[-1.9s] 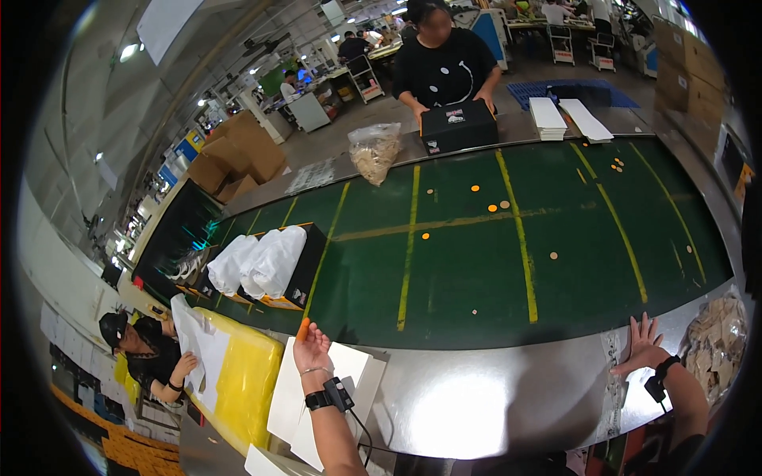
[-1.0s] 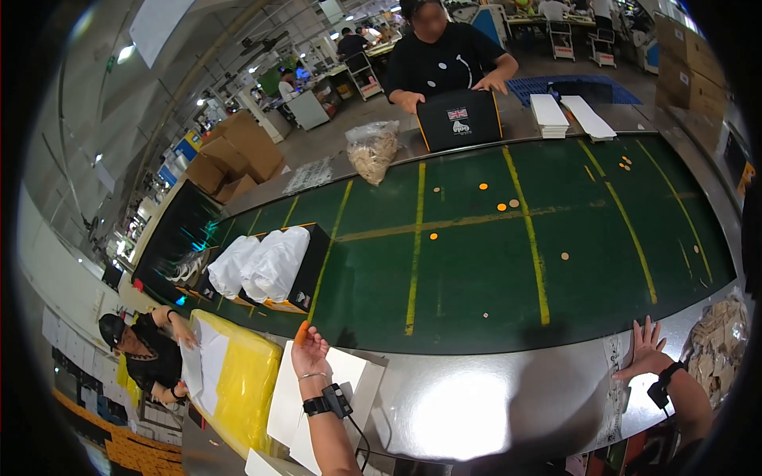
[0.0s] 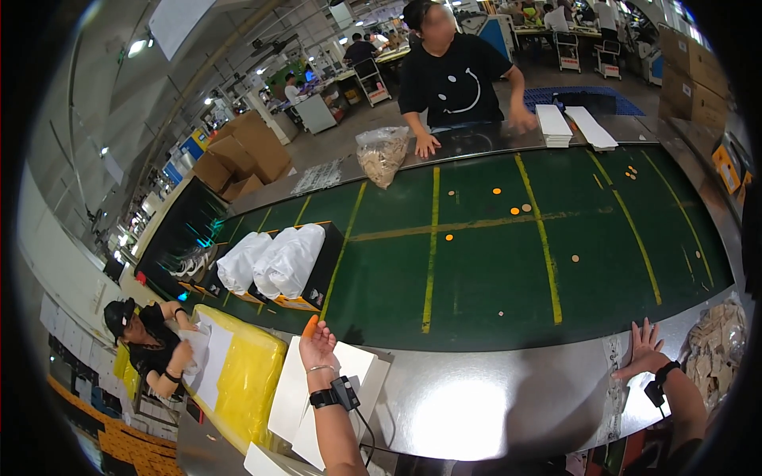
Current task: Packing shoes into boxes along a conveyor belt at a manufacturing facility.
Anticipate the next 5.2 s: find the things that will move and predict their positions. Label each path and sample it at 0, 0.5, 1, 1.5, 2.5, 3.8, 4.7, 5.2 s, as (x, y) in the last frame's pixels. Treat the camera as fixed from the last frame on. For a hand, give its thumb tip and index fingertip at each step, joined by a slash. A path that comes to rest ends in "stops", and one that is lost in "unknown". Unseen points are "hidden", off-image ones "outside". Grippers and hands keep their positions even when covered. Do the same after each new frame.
left hand: (310, 323)/(315, 316) (309, 320)/(314, 315) (308, 319)/(314, 314) (312, 315)/(318, 310) (310, 316)/(315, 311) (306, 320)/(310, 312) (306, 317)/(311, 311) (337, 316)/(340, 309)

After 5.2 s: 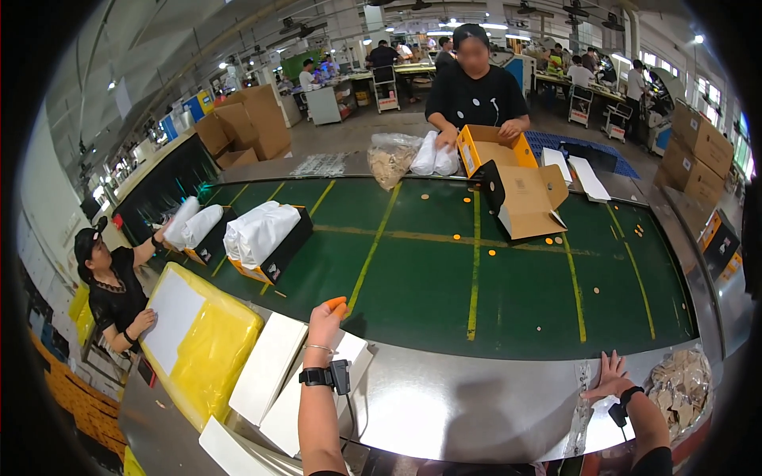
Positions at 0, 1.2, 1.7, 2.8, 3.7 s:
left hand: (340, 304)/(343, 298) (294, 298)/(298, 296) stops

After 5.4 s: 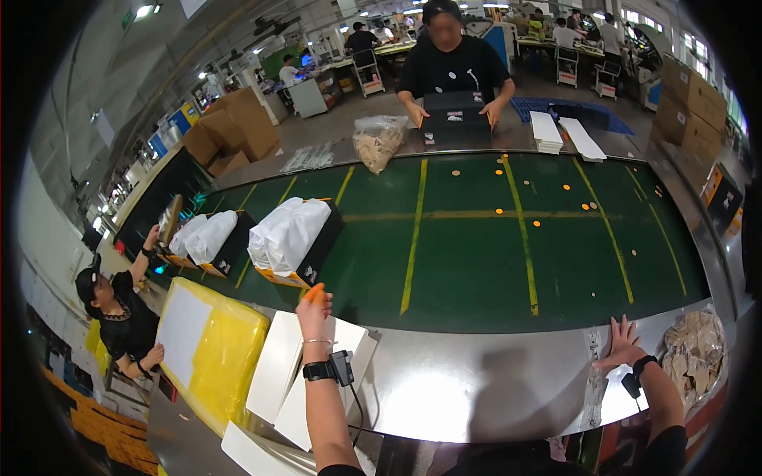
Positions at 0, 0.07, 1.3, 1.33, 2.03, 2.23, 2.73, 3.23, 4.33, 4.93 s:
black and orange shoe box: (312, 252) (312, 252) (307, 256) (313, 253) (333, 258) (367, 256) (475, 308) (509, 343) (509, 343) (485, 364)
shoe wrapped in white tissue: (274, 232) (274, 232) (268, 235) (274, 232) (296, 229) (327, 227) (445, 259) (631, 359) stops
shoe wrapped in white tissue: (299, 238) (299, 238) (294, 244) (299, 242) (328, 227) (359, 219) (483, 272) (540, 362) (654, 378) (654, 378)
left hand: (322, 291)/(324, 285) (331, 292)/(333, 285) (259, 272)/(276, 277) (258, 272)/(277, 276) (293, 257)/(311, 263) (337, 246)/(352, 254) (397, 310)/(411, 310) (378, 354)/(370, 340) (440, 340)/(426, 316) (418, 383)/(405, 353)
right hand: (593, 372)/(617, 319) (593, 373)/(617, 320) (597, 377)/(619, 321) (596, 376)/(618, 321) (587, 376)/(613, 323) (585, 375)/(610, 324) (578, 366)/(602, 322) (537, 393)/(546, 344) (555, 438)/(563, 395) (528, 429)/(533, 389)

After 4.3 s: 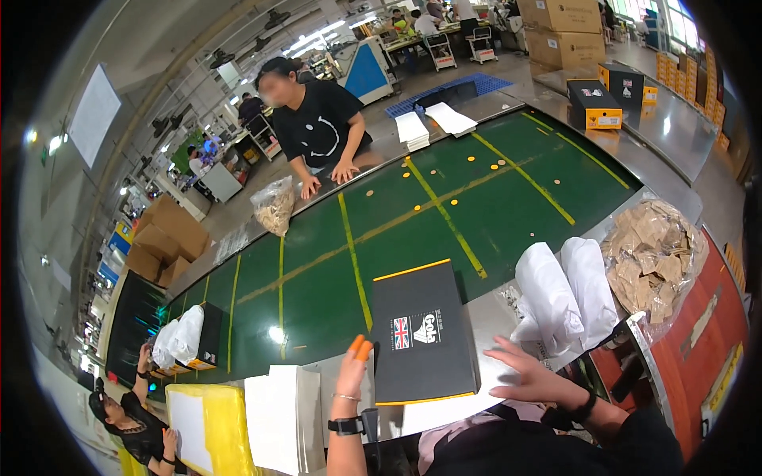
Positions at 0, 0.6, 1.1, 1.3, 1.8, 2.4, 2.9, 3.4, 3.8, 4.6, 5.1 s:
black and orange shoe box: (421, 333) (409, 356) (433, 341) (456, 320) (381, 238) (420, 254) (426, 328) (433, 315) stops
shoe wrapped in white tissue: (548, 297) (548, 297) (548, 297) (548, 297) (548, 297) (548, 297) (548, 297) (543, 296) (447, 309) (420, 353) (416, 351)
left hand: (372, 350)/(357, 336) (358, 390)/(346, 371) (469, 335)/(467, 290) (387, 332)/(347, 309) (323, 309)/(317, 302) (382, 327)/(381, 312) (420, 402)/(445, 413) (419, 404)/(445, 409) (418, 413)/(439, 418) (477, 413)/(483, 399) (482, 425)/(484, 413)
right hand: (493, 396)/(486, 357) (472, 396)/(460, 361) (499, 361)/(456, 298) (565, 284)/(540, 245) (581, 235)/(568, 193) (534, 260)/(518, 219) (541, 290)/(538, 254) (547, 304)/(561, 261) (492, 328)/(486, 261) (464, 393)/(435, 361) (475, 380)/(426, 358)

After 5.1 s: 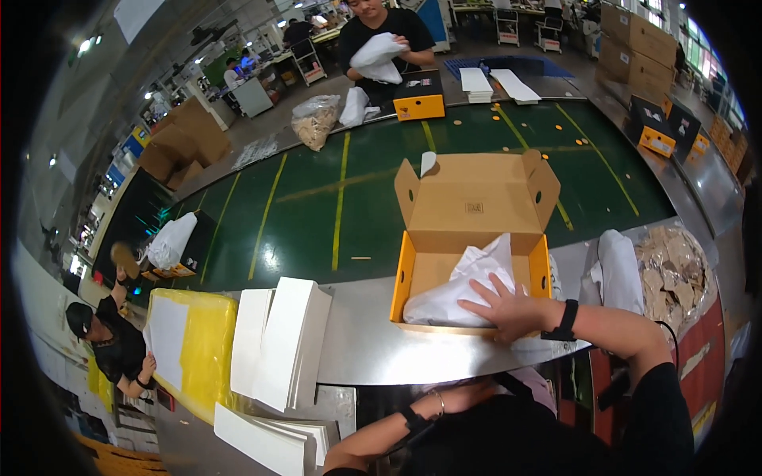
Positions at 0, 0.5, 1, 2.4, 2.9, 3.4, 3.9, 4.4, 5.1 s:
black and orange shoe box: (474, 256) (474, 256) (474, 256) (474, 256) (474, 256) (474, 256) (474, 256) (474, 256) (484, 281)
shoe wrapped in white tissue: (462, 292) (462, 296) (461, 300) (477, 341) stops
shoe wrapped in white tissue: (620, 274) (620, 274) (620, 274) (620, 274) (605, 274) (631, 240) (451, 219) (469, 286) (459, 290)
white cardboard divider strip: hidden hidden hidden (487, 302) (472, 294) (462, 306) (449, 322) (520, 304) (530, 296)
left hand: (492, 391)/(493, 380) (497, 385)/(491, 383) (487, 395)/(495, 380) (454, 316)/(453, 311) (457, 316)/(456, 316) (522, 311)/(503, 254) (431, 301)/(416, 227) (413, 333)/(446, 296) (418, 312)/(394, 282)

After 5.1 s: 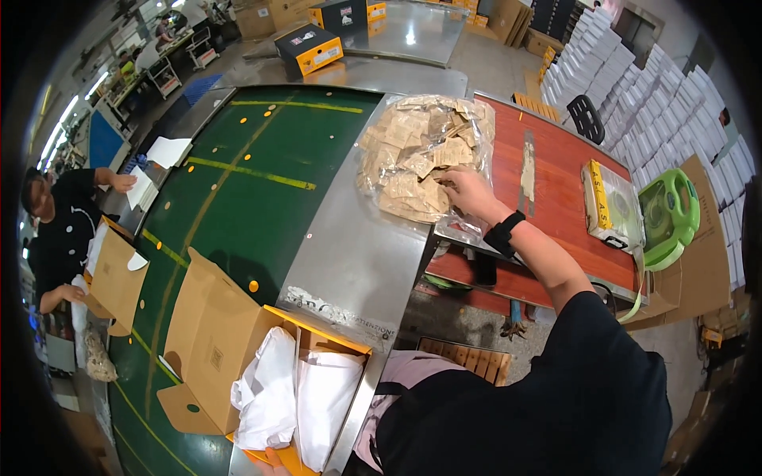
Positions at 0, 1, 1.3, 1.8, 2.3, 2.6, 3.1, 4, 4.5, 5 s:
black and orange shoe box: (268, 369) (272, 366) (266, 366) (230, 364) (305, 380) (303, 383) (305, 385) (246, 373) (256, 347) (260, 343)
small brown desiccant packet: (438, 182) (319, 286) (281, 386) (281, 386) hidden hidden hidden hidden hidden hidden
left hand: (265, 444)/(233, 439) (271, 442)/(251, 430) (268, 438)/(250, 427) (233, 471)/(193, 473) (248, 475)/(228, 471) outside (289, 467)/(259, 455) (235, 433)/(222, 440) (217, 442)/(232, 447) (239, 447)/(247, 448)
right hand: (441, 192)/(436, 180) (323, 269)/(319, 270) (265, 257)/(267, 257) (200, 285)/(202, 256) (345, 366)/(316, 336) (334, 328)/(307, 304) (336, 379)/(298, 325) (236, 290)/(221, 272) (275, 241)/(263, 226) (263, 248)/(250, 219)

